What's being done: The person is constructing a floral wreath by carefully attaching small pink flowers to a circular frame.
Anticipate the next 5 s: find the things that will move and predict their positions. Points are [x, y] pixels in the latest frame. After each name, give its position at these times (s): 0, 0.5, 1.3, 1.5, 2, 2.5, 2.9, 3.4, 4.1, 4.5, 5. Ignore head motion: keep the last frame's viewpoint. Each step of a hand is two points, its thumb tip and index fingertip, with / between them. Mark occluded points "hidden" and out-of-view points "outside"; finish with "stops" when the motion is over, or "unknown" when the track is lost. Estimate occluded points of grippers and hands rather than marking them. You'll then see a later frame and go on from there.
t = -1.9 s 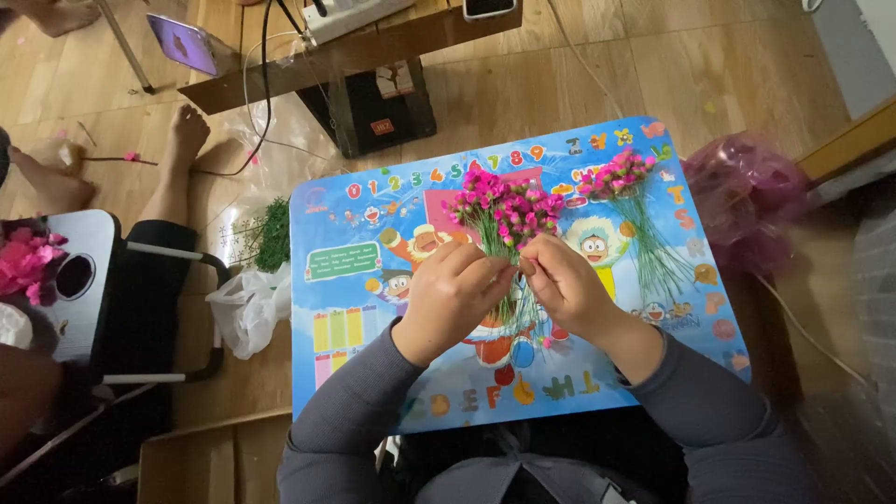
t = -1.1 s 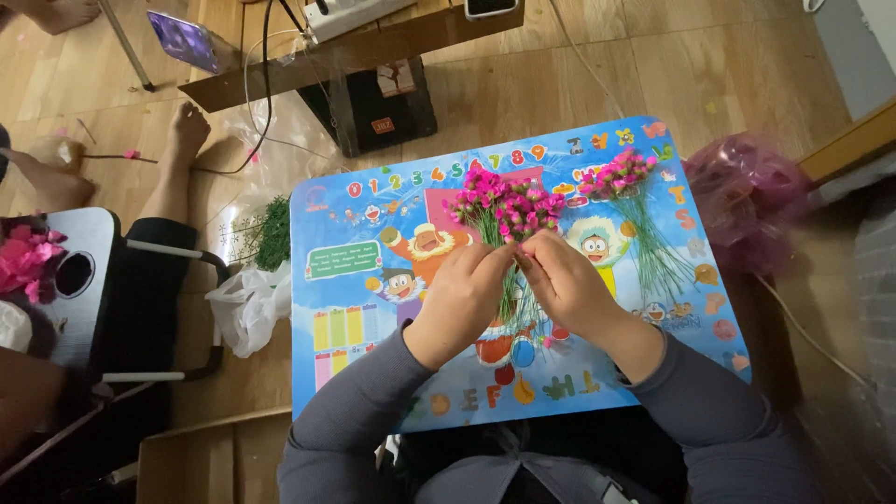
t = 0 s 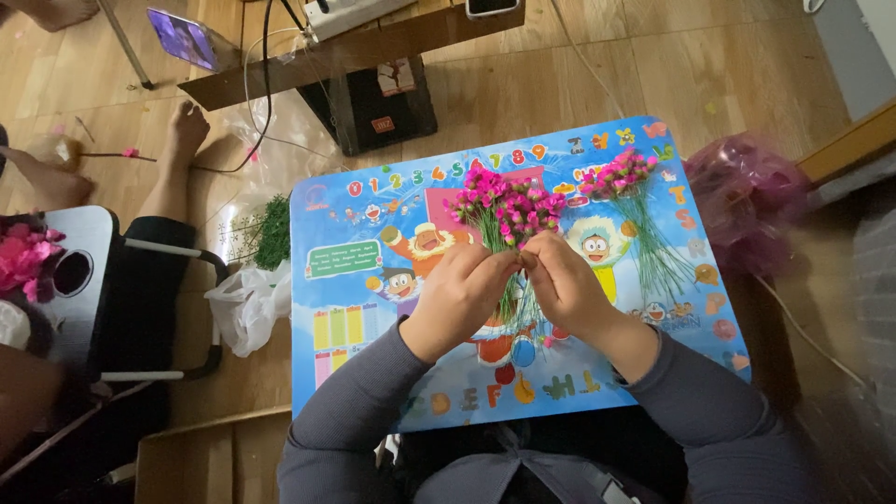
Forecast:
pink flower bud on green wire stem: [519, 258] [526, 255] [518, 262] [515, 273] [515, 286] [509, 298] [519, 290] [524, 267] [511, 251] [510, 260] [513, 260]
left hand: [510, 265]/[516, 256] [501, 262]/[517, 248] [502, 268]/[505, 264] [494, 275]/[501, 275] [499, 287]/[503, 285] [489, 297]/[491, 299] [467, 281]/[471, 287] [389, 248]/[394, 248] [488, 262]/[498, 256] [497, 271]/[497, 265] [497, 269]/[490, 273]
right hand: [529, 257]/[522, 269] [537, 255]/[524, 266] [527, 260]/[521, 264] [523, 268]/[520, 273] [531, 283]/[512, 295] [520, 300]/[513, 310] [527, 293]/[522, 300] [530, 266]/[530, 276] [518, 263]/[518, 259] [522, 264]/[514, 266] [527, 258]/[516, 260]

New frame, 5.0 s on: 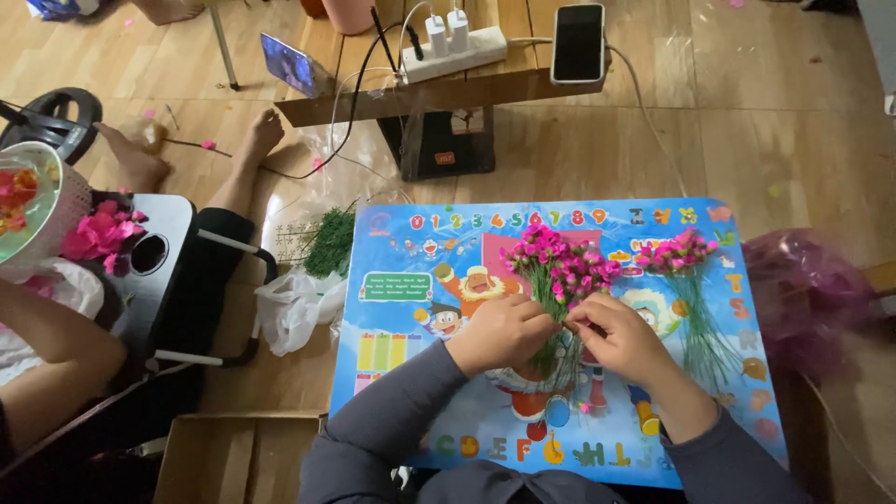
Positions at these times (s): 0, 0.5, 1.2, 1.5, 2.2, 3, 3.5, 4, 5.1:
pink flower bud on green wire stem: [564, 323] [579, 316] [572, 333] [586, 329] [574, 328] [612, 308] [616, 309] [618, 311] [641, 280]
left hand: [547, 330]/[540, 331] [527, 320]/[526, 320] [535, 334]/[537, 332] [528, 326]/[530, 326] [528, 319]/[534, 327] [508, 293]/[520, 296] [510, 293]/[515, 300] [509, 289]/[510, 296] [509, 279]/[510, 282]
right hand: [578, 324]/[567, 324] [589, 317]/[582, 322] [584, 334]/[577, 335] [600, 332]/[588, 332] [584, 335]/[576, 329] [621, 315]/[618, 311] [623, 313]/[622, 311] [628, 317]/[623, 314] [644, 316]/[645, 259]

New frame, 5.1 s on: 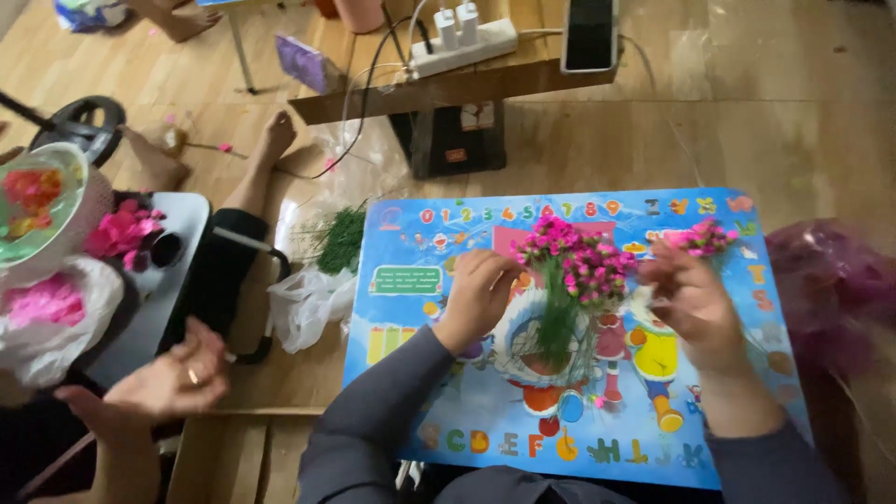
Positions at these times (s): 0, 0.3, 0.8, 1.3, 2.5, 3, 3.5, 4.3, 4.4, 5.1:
pink flower bud on green wire stem: [655, 266] [625, 244] [657, 235] [641, 255] [717, 250] hidden hidden hidden hidden hidden
left hand: [518, 268]/[519, 271] [529, 284]/[533, 285] [527, 292]/[532, 294] [530, 292]/[533, 295] [528, 281]/[534, 273] [535, 284]/[517, 287] [528, 285]/[517, 286] [519, 274]/[521, 277] [522, 274]/[521, 276] [524, 300]/[527, 298]
right hand: [658, 303]/[659, 245] [629, 263]/[627, 224] [635, 247]/[645, 230] [625, 263]/[631, 250] [706, 274]/[737, 243] [617, 292]/[628, 270] [537, 302]/[544, 279] [532, 306]/[543, 278] [532, 307]/[543, 279] [566, 301]/[559, 285]

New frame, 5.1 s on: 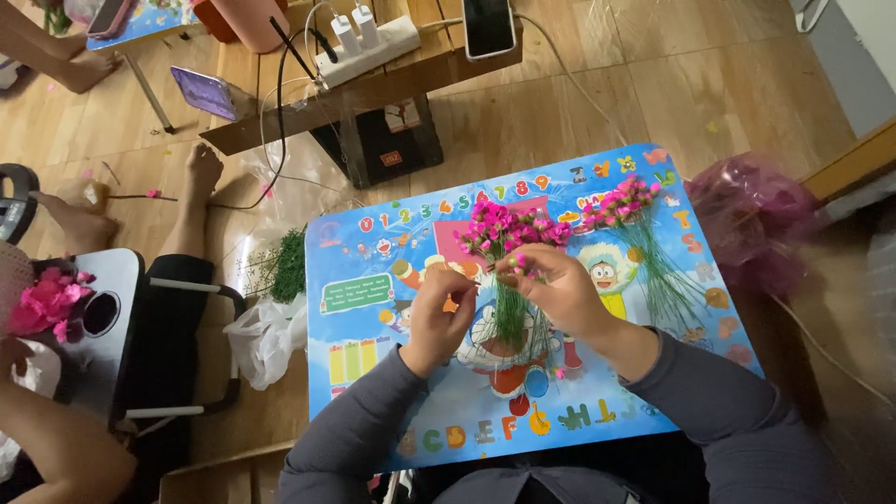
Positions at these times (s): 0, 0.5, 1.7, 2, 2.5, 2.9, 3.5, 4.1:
left hand: [471, 290]/[472, 288] [479, 298]/[480, 288] [509, 286]/[509, 285] [528, 292]/[507, 280] [518, 278]/[515, 270] [517, 274]/[509, 273] [516, 268]/[504, 268] [520, 269]/[500, 274]
right hand: [506, 283]/[498, 269] [509, 277]/[498, 277] [515, 267]/[507, 300] [524, 262]/[521, 293] [524, 249]/[529, 290] [524, 255]/[533, 281] [518, 255]/[526, 265] [525, 255]/[525, 265]

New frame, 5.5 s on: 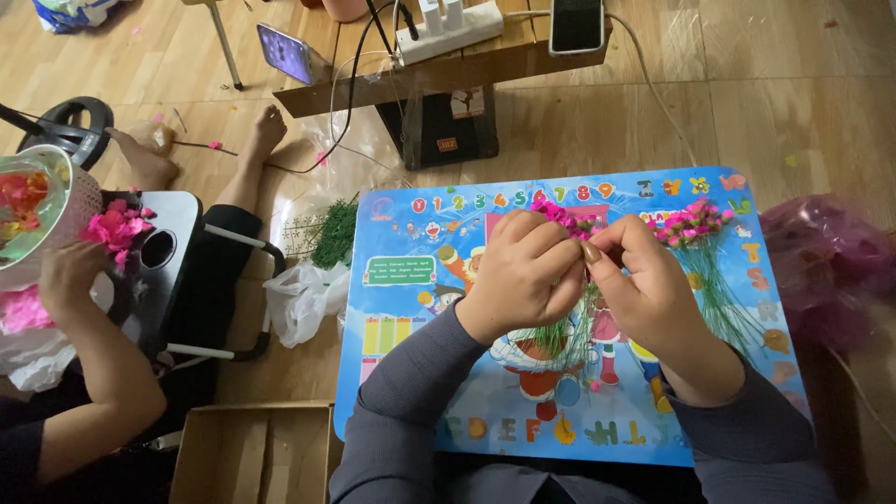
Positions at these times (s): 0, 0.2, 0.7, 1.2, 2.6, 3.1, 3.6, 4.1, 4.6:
pink flower bud on green wire stem: [584, 252] [584, 252] [583, 255] [579, 260] [585, 276] [577, 273] stops
left hand: [579, 260]/[579, 254] [579, 258]/[577, 254] [571, 255]/[574, 258] [568, 260]/[571, 284] [575, 260]/[575, 253] [572, 256]/[582, 262] [566, 274]/[577, 258] [560, 280]/[564, 271] [572, 280]/[575, 267]
right hand: [593, 247]/[596, 261] [592, 248]/[593, 261] [589, 250]/[595, 251] [591, 262]/[594, 259] [590, 244]/[593, 274] [579, 262]/[588, 272] [576, 268]/[583, 273] [574, 263]/[575, 269] [579, 259]/[581, 281]

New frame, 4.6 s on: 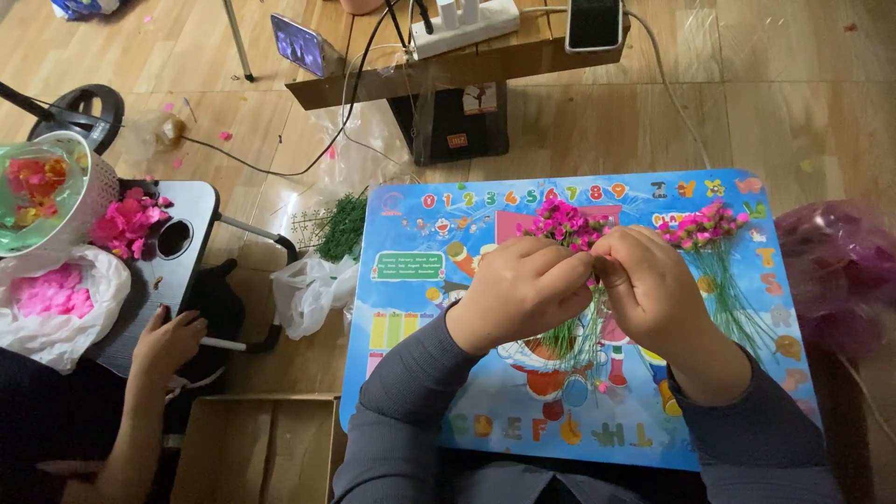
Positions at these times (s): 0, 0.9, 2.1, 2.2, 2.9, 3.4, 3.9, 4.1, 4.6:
pink flower bud on green wire stem: [591, 272] [603, 265] [591, 261] [589, 261] [591, 262] [591, 267] [587, 261] [587, 259] [578, 219]
left hand: [585, 278]/[589, 265] [588, 270]/[599, 256] [578, 277]/[585, 272] [574, 278]/[583, 271] [570, 274]/[580, 270] [572, 270]/[584, 263] [573, 267]/[580, 258] [575, 265]/[581, 256] [570, 221]/[571, 213]
right hand: [594, 257]/[595, 279] [604, 256]/[603, 259] [599, 260]/[595, 263] [598, 262]/[598, 274] [604, 249]/[585, 272] [606, 249]/[581, 258] [595, 249]/[583, 251] [596, 247]/[581, 258] [590, 209]/[565, 230]

